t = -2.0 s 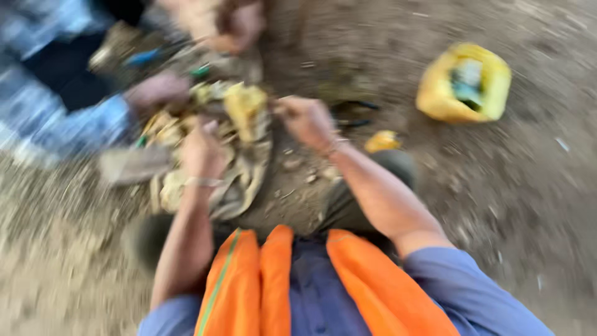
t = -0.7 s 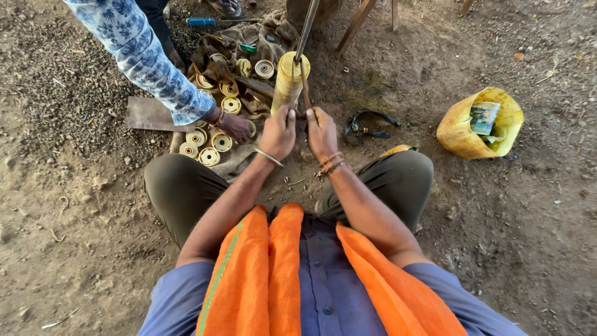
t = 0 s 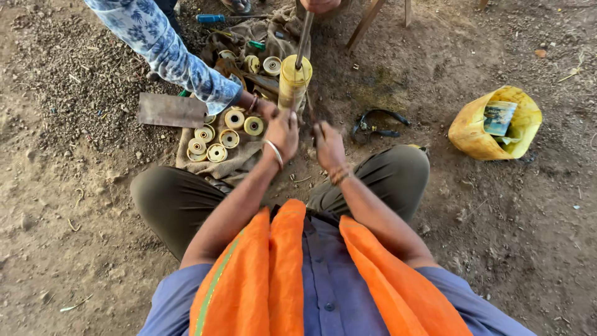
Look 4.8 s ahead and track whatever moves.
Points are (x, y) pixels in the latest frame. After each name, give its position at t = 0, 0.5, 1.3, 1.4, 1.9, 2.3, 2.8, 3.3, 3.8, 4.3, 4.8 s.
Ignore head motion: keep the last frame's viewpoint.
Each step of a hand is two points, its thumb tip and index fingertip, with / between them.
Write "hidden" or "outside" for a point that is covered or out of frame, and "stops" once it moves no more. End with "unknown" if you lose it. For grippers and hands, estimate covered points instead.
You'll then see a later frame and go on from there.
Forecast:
brown abrasive cloth strip: (304, 82) (294, 80) (295, 79) (300, 75) (295, 73) (293, 74) (300, 60) (304, 58) (295, 69) stops
left hand: (292, 119)/(293, 123) (291, 124)/(292, 125) (290, 125)/(291, 130) (290, 128)/(290, 127) (292, 111)/(295, 118) (292, 105)/(298, 113) (281, 96)/(292, 109) (293, 87)/(296, 98) (301, 126)/(301, 129) (303, 124)/(301, 131) (306, 131)/(303, 143)
right hand: (315, 118)/(312, 128) (310, 111)/(307, 124) (308, 109)/(306, 118) (309, 106)/(309, 116) (311, 117)/(310, 121) (309, 117)/(307, 123) (315, 113)/(310, 127) (321, 105)/(314, 116) (312, 85)/(311, 91) (312, 70)/(313, 77) (312, 58)/(313, 69)

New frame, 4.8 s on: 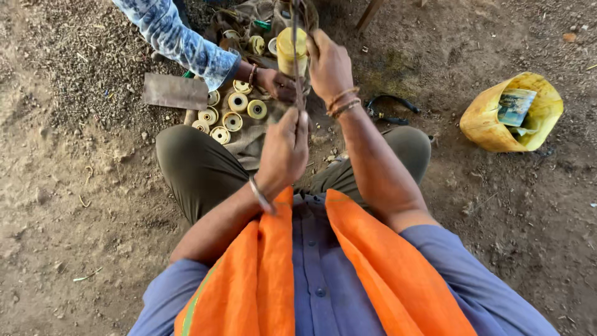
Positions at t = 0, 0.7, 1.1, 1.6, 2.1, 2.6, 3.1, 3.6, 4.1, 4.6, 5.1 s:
brown abrasive cloth strip: (296, 51) (304, 39) (302, 53) (299, 54) (298, 58) (300, 65) (299, 62) (299, 73) (303, 87) stops
left hand: (301, 114)/(299, 126) (294, 91)/(293, 89) (300, 111)/(299, 108) (293, 108)/(296, 123) (294, 108)/(298, 120) (302, 108)/(305, 118) (297, 105)/(301, 118) (299, 102)/(304, 115) (307, 112)/(311, 123) (304, 111)/(310, 124) (302, 118)/(306, 131)
right hand: (313, 37)/(313, 50) (319, 97)/(319, 101) (314, 84)/(315, 89) (315, 67)/(311, 77) (318, 65)/(313, 79) (322, 65)/(319, 78) (318, 61)/(314, 75) (316, 63)/(310, 78) (318, 60)/(313, 76) (316, 58)/(315, 67) (311, 54)/(310, 63)

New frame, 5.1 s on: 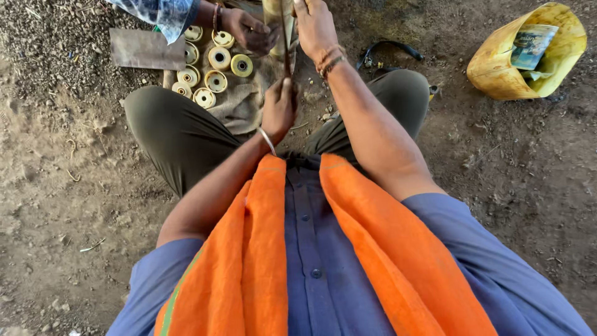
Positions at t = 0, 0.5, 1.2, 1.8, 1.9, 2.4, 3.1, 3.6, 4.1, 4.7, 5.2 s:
brown abrasive cloth strip: (285, 35) (287, 10) outside outside outside outside (277, 7) (279, 3) outside outside outside
left hand: (290, 72)/(295, 87) (294, 68)/(295, 76) (285, 14)/(290, 30) (276, 12)/(284, 30) (286, 49)/(289, 62) (280, 11)/(284, 31) (280, 76)/(278, 76) (286, 64)/(285, 68) (283, 50)/(287, 58) (280, 57)/(284, 64) (281, 48)/(282, 54)
right hand: outside/(294, 4) outside/(297, 13) (317, 46)/(316, 58) (313, 44)/(313, 55) (304, 14)/(305, 26) (308, 42)/(308, 50) outside/(292, 5) (291, 10)/(293, 20) (298, 12)/(297, 30) (297, 9)/(298, 15) (293, 26)/(292, 30)

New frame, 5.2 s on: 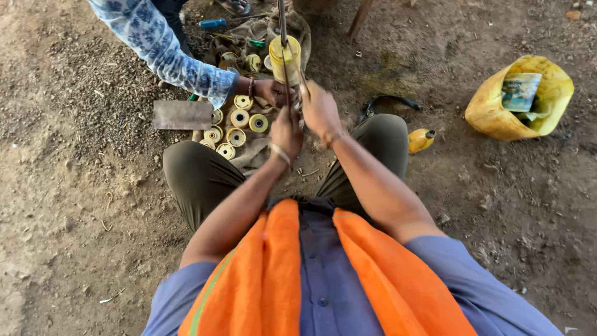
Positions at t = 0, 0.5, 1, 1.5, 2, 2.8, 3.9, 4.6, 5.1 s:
brown abrasive cloth strip: (285, 65) (289, 70) (287, 57) (287, 60) (282, 60) (283, 65) (286, 63) (295, 52) (273, 70)
left hand: (293, 107)/(294, 111) (296, 105)/(298, 107) (286, 102)/(290, 110) (287, 87)/(292, 97) (279, 90)/(285, 101) (286, 118)/(292, 127) (292, 116)/(294, 122) (308, 100)/(300, 100) (322, 46)/(320, 49)
right hand: (303, 88)/(302, 92) (306, 99)/(306, 106) (308, 101)/(307, 108) (308, 125)/(308, 127) (305, 102)/(304, 109) (297, 69)/(298, 81) (292, 73)/(294, 74) (271, 31)/(265, 39) (259, 112)/(263, 104)

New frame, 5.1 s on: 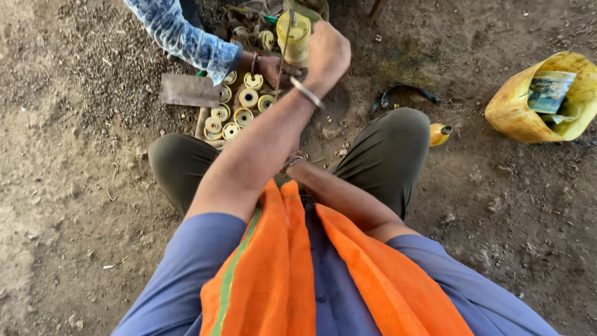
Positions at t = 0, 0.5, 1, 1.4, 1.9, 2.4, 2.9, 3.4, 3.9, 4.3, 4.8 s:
brown abrasive cloth strip: (285, 49) (325, 51) (302, 52) (342, 52) (306, 38) (331, 39) (315, 40) (321, 19) (324, 12) (299, 32) (322, 18)
left hand: (339, 26)/(336, 29) (345, 100)/(347, 106) (333, 14)/(330, 21) (356, 86)/(362, 93) (351, 13)/(349, 19) (334, 90)/(339, 99) (356, 20)/(353, 23) (338, 57)/(342, 67) (357, 51)/(353, 53) (348, 15)/(346, 22) (306, 93)/(304, 87)
right hand: (267, 92)/(272, 85) (305, 12)/(304, 21) (280, 125)/(288, 118) (313, 4)/(310, 14) (291, 121)/(293, 117) (316, 13)/(311, 24) (293, 108)/(294, 111) (293, 57)/(292, 62) (295, 82)/(296, 83) (287, 118)/(289, 119) (325, 51)/(322, 59)

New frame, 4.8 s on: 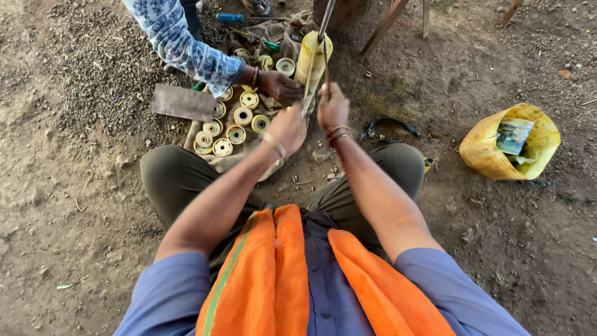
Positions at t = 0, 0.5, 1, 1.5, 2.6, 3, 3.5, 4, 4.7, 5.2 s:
brown abrasive cloth strip: (322, 51) (323, 55) (312, 68) (311, 69) (306, 71) (315, 61) (303, 48) (304, 57) (317, 39) (312, 58)
left hand: (302, 117)/(299, 111) (314, 85)/(319, 97) (302, 134)/(302, 139) (309, 142)/(308, 137) (308, 136)/(310, 136) (307, 83)/(311, 95) (301, 105)/(302, 115) (308, 129)/(310, 140) (304, 84)/(308, 100) (298, 123)/(296, 130)
right hand: (322, 81)/(319, 88) (326, 112)/(321, 124) (319, 80)/(319, 93) (324, 77)/(322, 89) (317, 77)/(316, 93) (327, 127)/(326, 136) (315, 69)/(314, 83) (318, 47)/(315, 65) (355, 47)/(351, 62) (353, 45)/(352, 54)

